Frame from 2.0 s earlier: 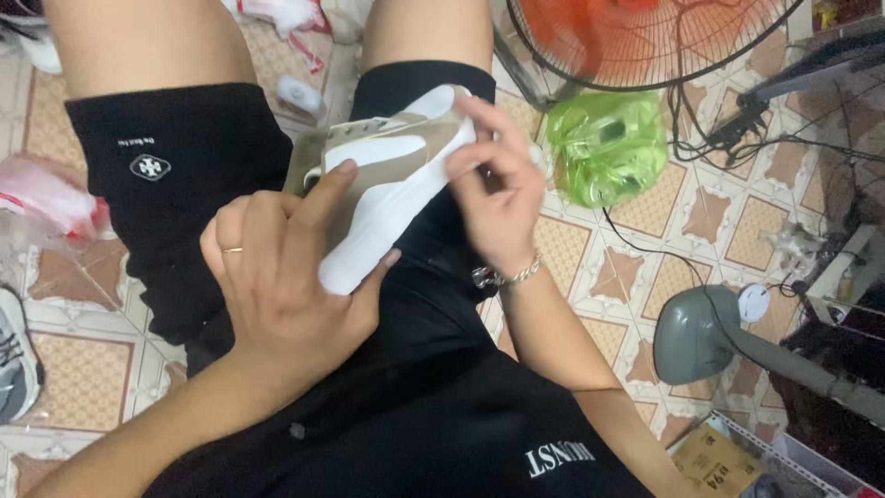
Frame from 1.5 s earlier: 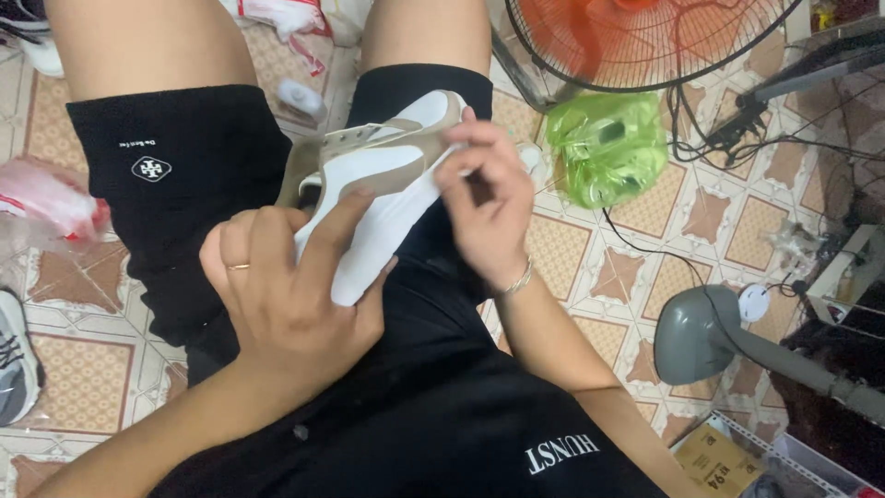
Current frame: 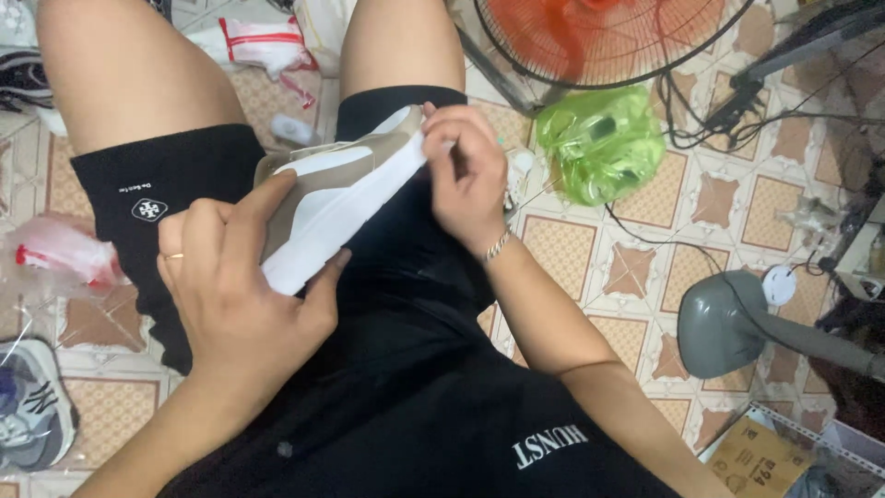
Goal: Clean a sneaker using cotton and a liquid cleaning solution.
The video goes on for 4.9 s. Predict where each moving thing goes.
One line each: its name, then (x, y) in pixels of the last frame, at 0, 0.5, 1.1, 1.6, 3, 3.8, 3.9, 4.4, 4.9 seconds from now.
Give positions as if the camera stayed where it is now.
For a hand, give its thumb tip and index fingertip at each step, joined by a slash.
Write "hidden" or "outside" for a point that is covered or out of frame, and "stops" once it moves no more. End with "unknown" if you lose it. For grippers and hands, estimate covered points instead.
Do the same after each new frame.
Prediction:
white and tan sneaker: (335, 188) (333, 194) (325, 193) (328, 185) (335, 183) (344, 181) (342, 183) (345, 185) (354, 187)
small white cotton wad: (422, 147) (433, 138) (430, 130) hidden (428, 133) hidden hidden hidden hidden
left hand: (334, 255)/(290, 179) (340, 255)/(293, 184) (332, 250)/(277, 197) (335, 252)/(290, 203) (344, 249)/(309, 201) (343, 257)/(322, 197) (343, 256)/(313, 190) (348, 257)/(322, 197) (359, 269)/(346, 208)
right hand: (432, 134)/(431, 144) (439, 129)/(436, 134) (437, 122)/(437, 127) (432, 122)/(430, 130) (433, 125)/(432, 128) (432, 140)/(431, 147) (448, 120)/(449, 122) (417, 165)/(417, 173) (421, 180)/(424, 187)

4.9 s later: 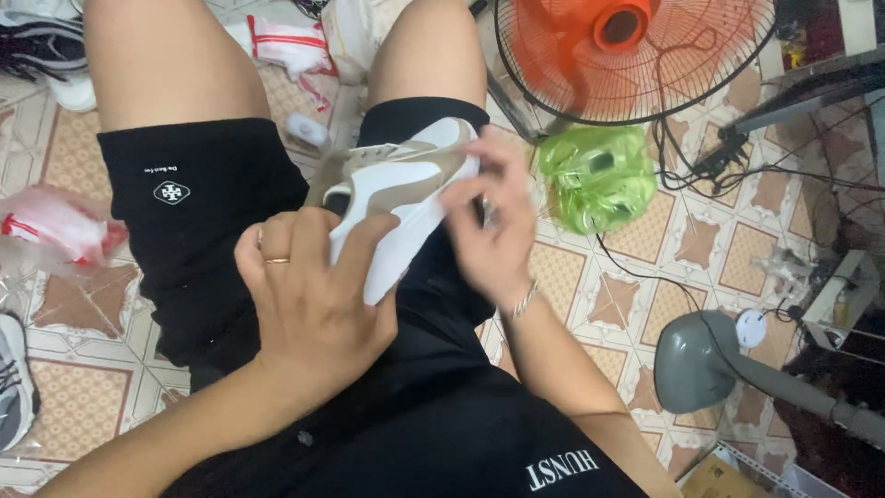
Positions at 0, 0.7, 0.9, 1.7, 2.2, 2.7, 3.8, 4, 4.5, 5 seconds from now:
white and tan sneaker: (396, 196) (399, 193) (398, 190) (395, 190) (389, 189) (383, 184) (394, 189) (407, 191) stops
small white cotton wad: hidden hidden hidden (461, 185) (447, 197) (428, 205) (452, 193) (473, 178) (457, 202) hidden
left hand: (389, 274)/(389, 215) (389, 271)/(379, 205) (394, 263)/(372, 207) (402, 258)/(339, 199) (399, 260)/(334, 205) (395, 249)/(326, 197) (409, 260)/(359, 221) (410, 264)/(365, 233) (411, 266)/(366, 231) (414, 260)/(374, 223)
right hand: (451, 195)/(454, 203) (437, 215)/(440, 220) (473, 183)/(476, 192) (475, 171)/(471, 174) (464, 178)/(457, 190) (436, 190)/(441, 198) (455, 185)/(460, 191) (480, 170)/(481, 175) (469, 191)/(468, 196) (440, 219)/(441, 225)

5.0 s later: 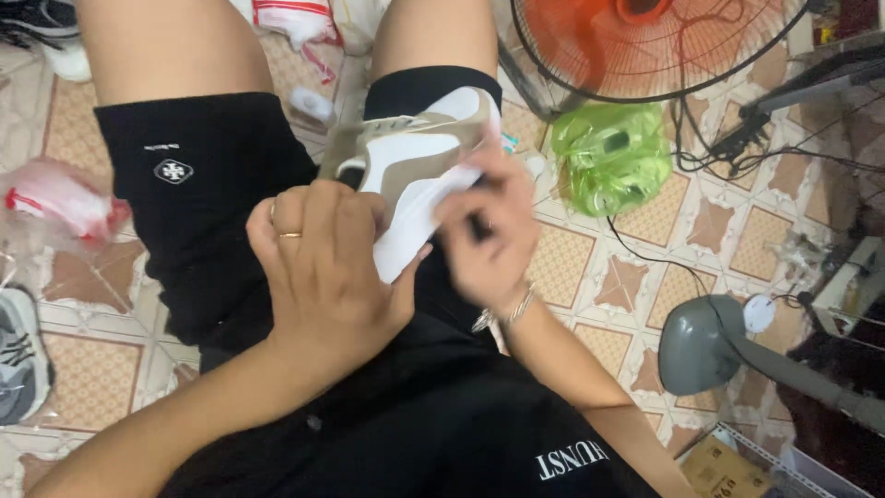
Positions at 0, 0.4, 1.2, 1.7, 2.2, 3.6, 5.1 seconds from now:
white and tan sneaker: (415, 172) (413, 178) (414, 171) (413, 169) (415, 172) (400, 172) (281, 297)
small white cotton wad: hidden hidden hidden hidden hidden (459, 180) outside
left hand: (420, 248)/(379, 210) (421, 256)/(383, 219) (424, 245)/(382, 213) (421, 246)/(385, 213) (418, 242)/(382, 209) (407, 245)/(341, 203) (262, 378)/(221, 424)
right hand: (446, 205)/(447, 212) (460, 196)/(462, 203) (444, 219)/(445, 221) (442, 207)/(443, 210) (428, 223)/(434, 225) (470, 161)/(476, 165) outside

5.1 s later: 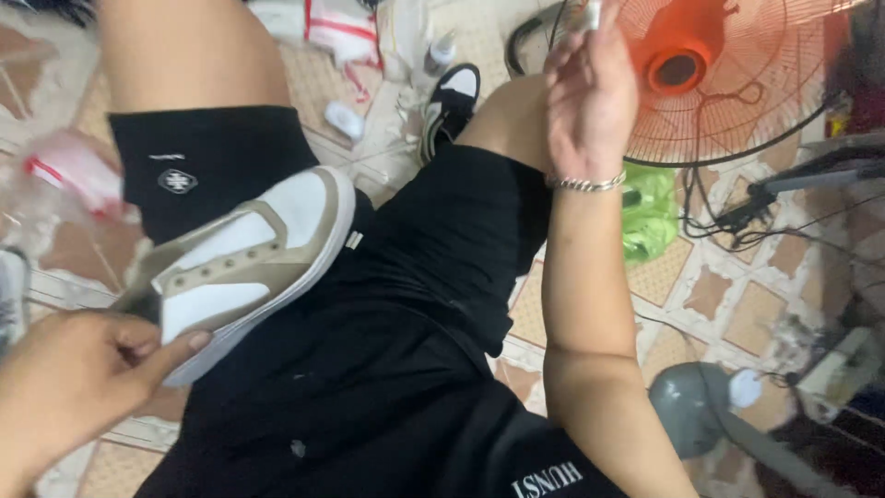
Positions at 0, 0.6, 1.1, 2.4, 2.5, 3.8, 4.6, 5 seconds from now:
white and tan sneaker: (235, 270) (229, 243) stops
small white cotton wad: (592, 14) outside hidden hidden hidden hidden hidden hidden
red and white cotton packet: (342, 33) (342, 33) (342, 33) outside outside outside (310, 41) (310, 41)
white plastic solution bottle: (344, 120) (344, 120) (344, 120) (344, 120) (344, 120) (344, 120) (339, 95) outside
left hand: (198, 347)/(146, 386) (225, 95)/(196, 74) outside outside outside (337, 8)/outside (336, 122)/(337, 100) outside
right hand: (607, 30)/(598, 13) (470, 16)/outside (375, 114)/(381, 89) outside outside outside outside outside

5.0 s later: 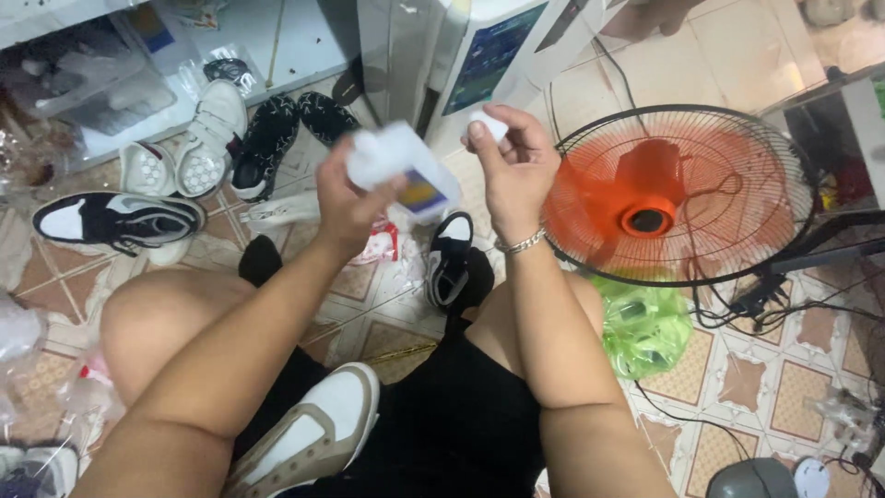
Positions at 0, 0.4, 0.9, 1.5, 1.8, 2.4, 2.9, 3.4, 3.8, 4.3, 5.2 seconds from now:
white and tan sneaker: (307, 437) (307, 437) (307, 437) (307, 437) (307, 437) (307, 437) (307, 437) (307, 437) (307, 437) (315, 478) (346, 386)
white cotton ball: (485, 129) (465, 146) (451, 161) (445, 168) (442, 169) (458, 166) (467, 184) (455, 166) (458, 164) (435, 241) (390, 399)
white plastic solution bottle: (405, 169) (381, 168) (331, 151) (335, 140) (336, 139) (381, 169) (338, 251) (346, 254) (333, 272) (300, 317) hidden
left hand: (407, 187)/(397, 158) (426, 184)/(385, 144) (374, 161)/(383, 133) (376, 154)/(393, 139) (370, 155)/(392, 140) (388, 167)/(378, 148) (340, 267)/(330, 243) (341, 267)/(341, 244) (355, 259)/(345, 215) outside (349, 461)/(309, 429)
right hand: (479, 128)/(491, 108) (464, 156)/(470, 128) (441, 172)/(448, 144) (437, 179)/(440, 153) (435, 179)/(436, 154) (454, 174)/(460, 152) (453, 185)/(458, 170) (451, 170)/(451, 151) (448, 168)/(453, 142) unknown

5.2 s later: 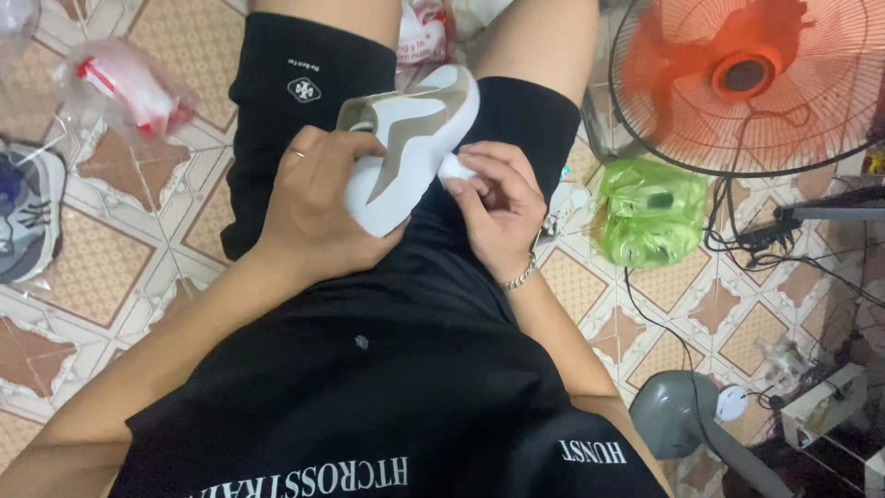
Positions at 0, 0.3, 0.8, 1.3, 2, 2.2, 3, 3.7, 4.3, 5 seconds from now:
white and tan sneaker: (408, 141) (405, 141) (413, 137) (414, 141) (407, 146) (411, 146) (410, 147) (406, 140) (408, 145) (388, 134)
white cotton ball: (455, 169) (431, 171) (437, 157) (413, 178) (423, 168) (404, 199) (407, 199) (423, 168) (430, 165) (426, 150)
left hand: (402, 210)/(379, 151) (392, 220)/(397, 154) (393, 216)/(393, 157) (390, 213)/(390, 158) (385, 218)/(384, 162) (389, 215)/(385, 163) (382, 216)/(382, 162) (384, 213)/(378, 159) (384, 212)/(381, 159) (382, 201)/(378, 142)
right hand: (452, 181)/(462, 160) (429, 181)/(433, 163) (441, 159)/(441, 157) (414, 176)/(413, 170) (427, 172)/(428, 169) (418, 197)/(413, 193) (421, 191)/(418, 190) (428, 174)/(425, 174) (435, 161)/(435, 157) (430, 154)/(432, 146)

